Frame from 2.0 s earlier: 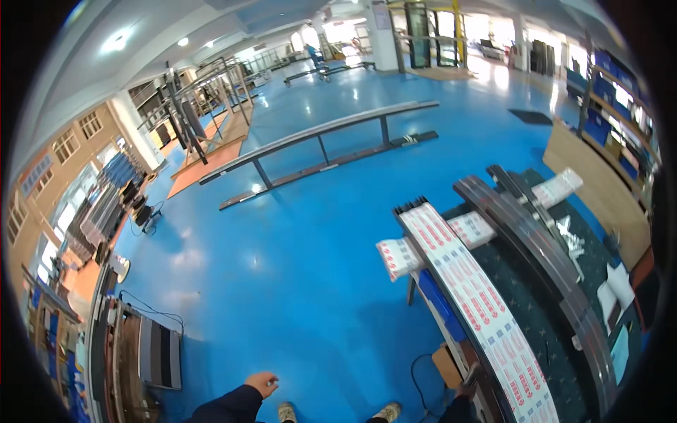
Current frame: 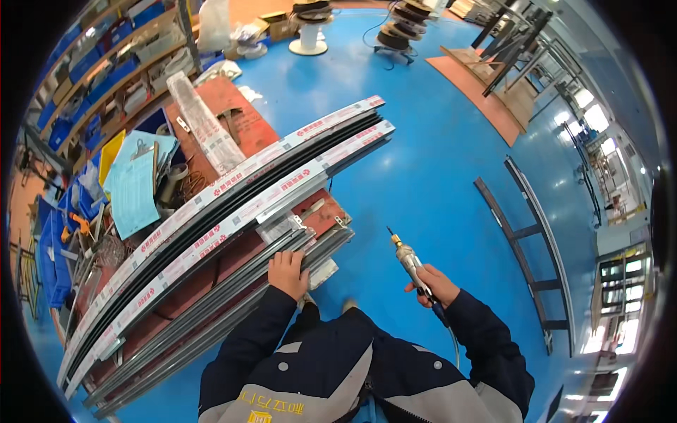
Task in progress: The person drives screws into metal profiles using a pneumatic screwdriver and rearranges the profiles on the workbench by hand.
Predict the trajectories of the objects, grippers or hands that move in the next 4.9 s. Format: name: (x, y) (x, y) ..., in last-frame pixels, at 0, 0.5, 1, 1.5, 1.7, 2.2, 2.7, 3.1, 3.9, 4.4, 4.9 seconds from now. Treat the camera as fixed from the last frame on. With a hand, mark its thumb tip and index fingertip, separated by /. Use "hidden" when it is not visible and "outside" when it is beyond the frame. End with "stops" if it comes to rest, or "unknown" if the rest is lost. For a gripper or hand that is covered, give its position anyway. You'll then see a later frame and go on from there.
silver pneumatic screwdriver: (411, 264) (384, 238) (384, 238) (381, 243) (379, 236) (379, 233) (376, 238) (373, 240) (384, 236) stops
long dark grey metal profile: (231, 321) (244, 317) (247, 316) (244, 317) (243, 317) (247, 316) (245, 318) (243, 321) (240, 322) (249, 319) (250, 318)
small metal corner bracket: (341, 221) (347, 231) (349, 232) (348, 233) (349, 233) (353, 229) hidden hidden (351, 233) (356, 235) (359, 233)
left hand: (304, 270)/(300, 253) (311, 277)/(310, 262) (313, 279)/(311, 264) (311, 279)/(310, 266) (314, 276)/(313, 264) (319, 273)/(317, 260) (319, 274)/(317, 262) (319, 278)/(317, 268) (322, 276)/(320, 265) (308, 288)/(292, 282) (309, 286)/(293, 288)
right hand: (421, 270)/(414, 276) (392, 231)/(391, 241) (383, 230)/(383, 241) (381, 230)/(380, 241) (381, 229)/(380, 241) (381, 224)/(379, 234) (387, 223)/(385, 233) (381, 233)/(379, 241) (392, 233)/(392, 242) (390, 227)/(388, 236) (387, 227)/(385, 236)

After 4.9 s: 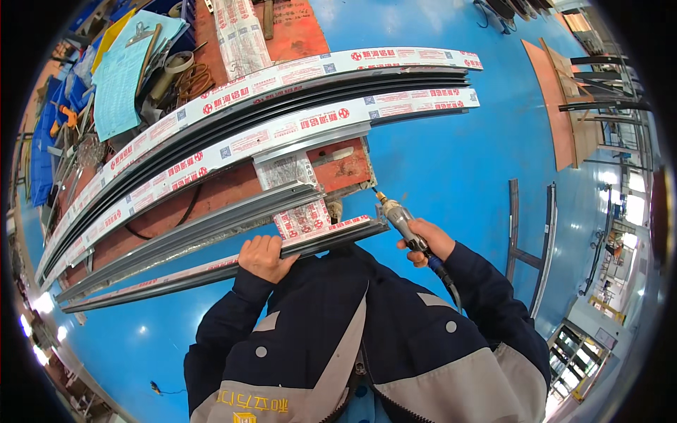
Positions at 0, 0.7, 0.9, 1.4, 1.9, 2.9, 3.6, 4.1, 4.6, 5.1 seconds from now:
silver pneumatic screwdriver: (403, 222) (403, 226) (423, 218) (418, 218) (412, 218) (417, 224) (404, 221) (392, 209) (380, 208) (353, 211)
long dark grey metal profile: (220, 271) (225, 270) (224, 272) (224, 277) (219, 281) (198, 281) (193, 281) (177, 286) (142, 292) (142, 292)
shorter dark grey metal profile: (190, 233) (190, 233) (190, 233) (190, 233) (190, 233) (190, 233) (190, 233) (190, 233) (169, 244) (173, 245)
small metal corner bracket: (379, 210) (383, 214) (385, 215) (380, 219) (376, 215) (370, 209) (368, 207) (369, 204) (370, 200) (371, 197)
left hand: (297, 250)/(278, 247) (303, 248)/(284, 245) (303, 249)/(283, 245) (300, 253)/(280, 249) (302, 248)/(279, 245) (293, 241)/(271, 243) (297, 240)/(274, 240) (297, 239)/(284, 232) (254, 214)/(240, 203) (266, 210)/(248, 204)
right hand: (413, 220)/(406, 226) (418, 228)/(409, 232) (433, 217)/(423, 222) (422, 219)/(414, 224) (421, 221)/(413, 226) (415, 246)/(410, 230) (413, 237)/(406, 226) (403, 227)/(392, 211) (394, 212)/(384, 206) (368, 213)/(363, 208)

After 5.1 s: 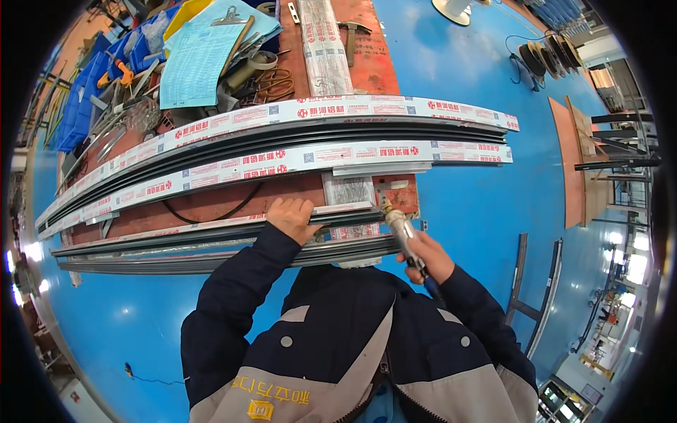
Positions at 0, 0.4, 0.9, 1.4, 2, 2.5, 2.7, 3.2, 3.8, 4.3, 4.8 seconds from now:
silver pneumatic screwdriver: (405, 236) (403, 239) (427, 237) (443, 257) (377, 242) (316, 266) (253, 288) (220, 242) (211, 297) (212, 300) (234, 298)
shorter dark grey metal profile: (215, 233) (215, 233) (212, 233) (98, 239) stops
left hand: (323, 221)/(310, 212) (322, 222)/(306, 214) (326, 223)/(307, 213) (347, 232)/(346, 206) (353, 240)/(344, 234) (292, 305)/(303, 277) (265, 315)/(271, 288) (116, 130)/(118, 124) (183, 115)/(191, 108) (178, 109)/(183, 107) (152, 98)/(159, 97)
right hand: (419, 240)/(412, 236) (421, 237)/(414, 236) (437, 240)/(428, 235) (444, 281)/(440, 250) (400, 245)/(384, 223) (314, 284)/(276, 282) (212, 310)/(215, 284) (208, 225)/(219, 218) (218, 284)/(229, 284) (215, 281)/(224, 286) (238, 279)/(237, 283)

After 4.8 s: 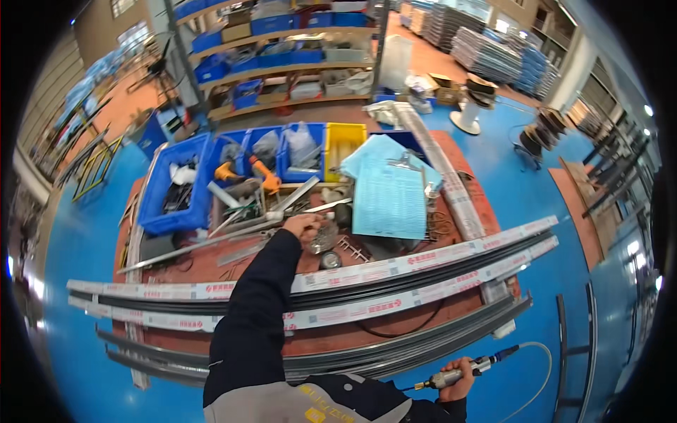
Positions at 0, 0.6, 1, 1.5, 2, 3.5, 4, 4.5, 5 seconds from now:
silver pneumatic screwdriver: (460, 373) (457, 371) (455, 372) (453, 373) (453, 373) (506, 356) (560, 366) (569, 353) (555, 306)
handful of small screws: hidden (312, 236) (308, 235) (309, 238) (302, 233) (400, 302) (500, 362) (520, 347) (504, 325)
left hand: (311, 220)/(319, 221) (309, 226)/(319, 229) (303, 224)/(317, 227) (305, 220)/(320, 228) (299, 221)/(314, 224) (401, 281)/(407, 285) (506, 345)/(510, 351) (525, 334)/(527, 340) (504, 312)/(508, 315)

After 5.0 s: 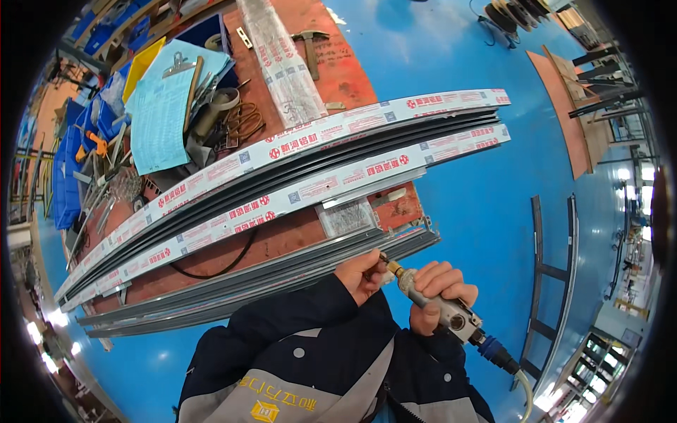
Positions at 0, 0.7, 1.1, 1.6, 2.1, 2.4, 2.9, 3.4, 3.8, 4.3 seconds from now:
silver pneumatic screwdriver: (436, 301) (416, 272) (408, 271) (407, 258) (407, 251) (407, 252) (403, 257) (411, 277) (499, 265) (495, 271)
left hand: (373, 254)/(384, 257) (368, 247)/(379, 241) (364, 246)/(375, 248) (352, 243)/(369, 248) (351, 242)/(368, 246) (350, 241)/(367, 245) (352, 245)/(365, 252) (343, 260)/(334, 258) (332, 263)/(330, 264) (296, 279)/(295, 280)
right hand: (435, 307)/(449, 296) (399, 274)/(418, 269) (384, 262)/(404, 261) (383, 247)/(407, 248) (378, 247)/(402, 243) (380, 244)/(401, 239) (375, 248)/(396, 244) (382, 263)/(404, 262) (492, 247)/(504, 250) (493, 255)/(502, 258)

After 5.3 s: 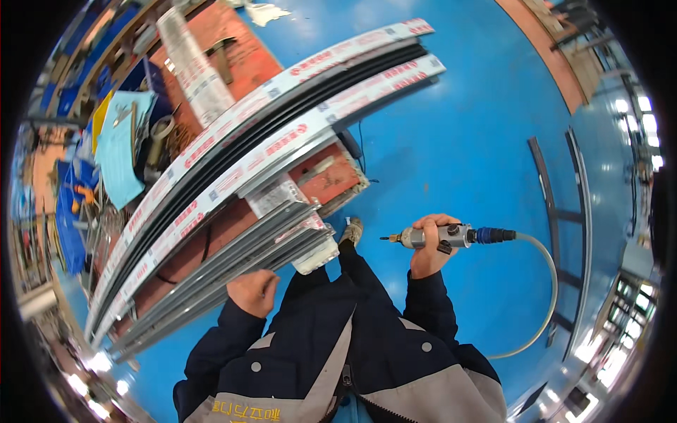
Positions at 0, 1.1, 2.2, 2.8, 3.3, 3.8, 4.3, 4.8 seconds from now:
silver pneumatic screwdriver: (436, 237) (389, 296) (403, 280) (394, 269) (350, 197) (340, 205) (342, 213) (351, 231)
long dark grey metal profile: (217, 297) (217, 297) (217, 297) (217, 297) (205, 306) (212, 313) (210, 311) (204, 314)
small metal corner bracket: hidden (361, 210) (390, 266) (372, 247) (336, 216) hidden hidden hidden
left hand: (273, 280)/(273, 279) (335, 235)/(330, 237) (390, 277)/(395, 269) (369, 264)/(373, 246) (294, 253)/(288, 241) (301, 264)/(295, 255) stops
right hand: (432, 224)/(442, 226) (391, 291)/(393, 292) (400, 273)/(403, 267) (385, 257)/(394, 246) (340, 214)/(343, 203) (337, 225)/(337, 213) (332, 233)/(335, 220) (344, 241)/(339, 228)

